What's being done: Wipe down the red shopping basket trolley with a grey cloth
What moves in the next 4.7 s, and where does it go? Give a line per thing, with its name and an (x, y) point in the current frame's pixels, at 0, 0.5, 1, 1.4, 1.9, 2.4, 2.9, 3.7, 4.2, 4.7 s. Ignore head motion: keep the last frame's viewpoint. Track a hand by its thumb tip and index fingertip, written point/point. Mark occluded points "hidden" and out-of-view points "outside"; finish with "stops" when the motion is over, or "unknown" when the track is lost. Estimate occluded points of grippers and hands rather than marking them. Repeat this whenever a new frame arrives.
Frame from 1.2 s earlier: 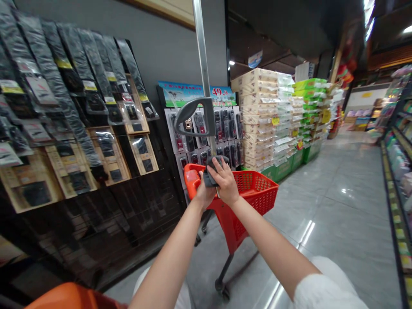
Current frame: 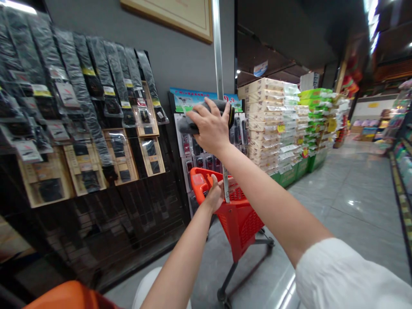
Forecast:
red shopping basket trolley: (238, 210) (240, 206) (247, 201) (248, 204) (247, 199) (247, 198) (251, 196) (256, 193) (254, 188) (249, 188)
grey cloth: (205, 118) (223, 144) (224, 186) (227, 181) (246, 203) (241, 203) (246, 202) (251, 216) (260, 208) (264, 209)
left hand: (213, 175)/(236, 177) (210, 172)/(236, 177) (209, 175)/(227, 173) (210, 174)/(231, 174) (218, 183)/(219, 189) (222, 191)/(223, 196) (231, 193)/(225, 204) (240, 190)/(236, 202) (248, 181)/(251, 193) (232, 180)/(234, 179)
right hand: (195, 128)/(185, 117) (220, 157)/(206, 154) (228, 189)/(217, 184) (230, 188)/(218, 181) (247, 209)/(242, 196) (245, 208)/(237, 198) (247, 209)/(247, 195) (249, 222)/(260, 207) (260, 214)/(265, 200) (264, 214)/(265, 200)

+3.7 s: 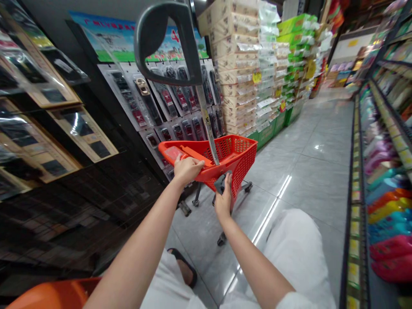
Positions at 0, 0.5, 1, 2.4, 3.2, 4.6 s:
red shopping basket trolley: (222, 161) (217, 157) (216, 157) (217, 164) (218, 165) (213, 167)
grey cloth: (220, 185) (224, 177) (226, 178) (248, 169) (261, 163) (237, 169)
left hand: (204, 162)/(200, 175) (209, 150)/(215, 163) (194, 151)/(199, 149) (198, 158)/(196, 166) (202, 161)/(198, 172) (200, 163)/(205, 178)
right hand: (220, 190)/(229, 174) (225, 184)/(228, 168) (227, 184)/(227, 168) (240, 175)/(236, 162) (251, 165)/(251, 155) (235, 175)/(239, 160)

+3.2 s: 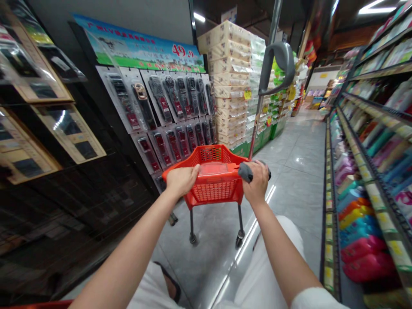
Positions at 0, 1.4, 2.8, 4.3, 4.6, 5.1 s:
red shopping basket trolley: (212, 172) (207, 174) (210, 174) (221, 171) (227, 174) (235, 170)
grey cloth: (251, 172) (230, 176) (218, 183) (220, 189) (256, 174) (254, 175)
left hand: (197, 167)/(192, 178) (196, 169)/(199, 184) (199, 173)/(197, 183) (200, 163)/(210, 178) (212, 162)/(210, 175) (245, 173)/(247, 160)
right hand: (242, 173)/(243, 164) (227, 182)/(232, 168) (215, 190)/(213, 175) (217, 197)/(211, 183) (254, 180)/(258, 166) (255, 171)/(256, 168)

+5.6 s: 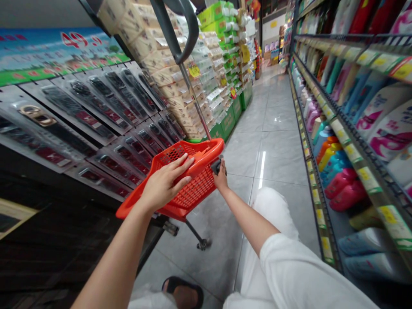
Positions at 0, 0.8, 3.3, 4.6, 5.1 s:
red shopping basket trolley: (185, 173) (185, 174) (192, 172) (192, 171) (198, 169)
grey cloth: (217, 165) (224, 172) hidden (211, 178) (205, 182)
left hand: (193, 179)/(194, 159) (193, 179)/(195, 159) (210, 162)/(211, 147) (183, 176)/(187, 163) (201, 172)/(201, 155)
right hand: (212, 169)/(221, 157) (222, 173)/(221, 168) unknown

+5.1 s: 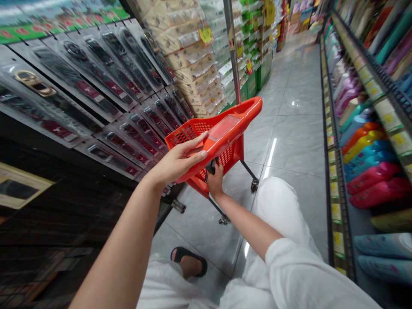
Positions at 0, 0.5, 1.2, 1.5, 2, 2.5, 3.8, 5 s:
grey cloth: (212, 166) (201, 175) (223, 172) (215, 183) (201, 195) (187, 187) (207, 195) (192, 191)
right hand: (209, 171)/(210, 159) (202, 180)/(200, 166) (226, 178)/(225, 167) (215, 191)/(213, 179) (201, 191)/(201, 186) (189, 184)/(190, 176) (212, 199)/(206, 189) (193, 188)/(195, 180)

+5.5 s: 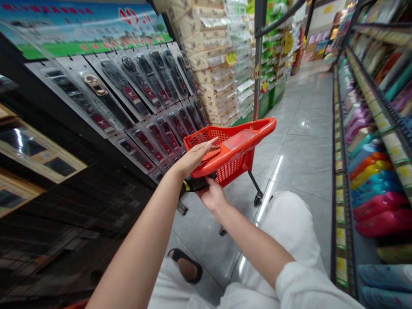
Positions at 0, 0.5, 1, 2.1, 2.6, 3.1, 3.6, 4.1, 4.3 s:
red shopping basket trolley: (222, 154) (217, 156) (217, 157) (207, 166) (207, 174) (215, 174) (208, 183) (208, 193) (204, 191)
grey cloth: (198, 183) (221, 169) (264, 134) (229, 183) (276, 180) (269, 161) (258, 153) (232, 170) (227, 170)
left hand: (215, 142)/(221, 138) (217, 147)/(223, 149) (195, 148)/(202, 152) (199, 166)/(219, 167) (210, 173)/(216, 168) (211, 179)/(214, 175) (221, 183)/(223, 176) (183, 176)/(174, 168) (181, 180)/(170, 173)
right hand: (203, 175)/(202, 170) (238, 165)/(232, 158) (259, 142)/(262, 127) (226, 187)/(216, 172) (271, 185)/(267, 175) (255, 168)/(247, 155) (251, 162)/(244, 156) (232, 177)/(225, 173) (230, 177)/(222, 174)

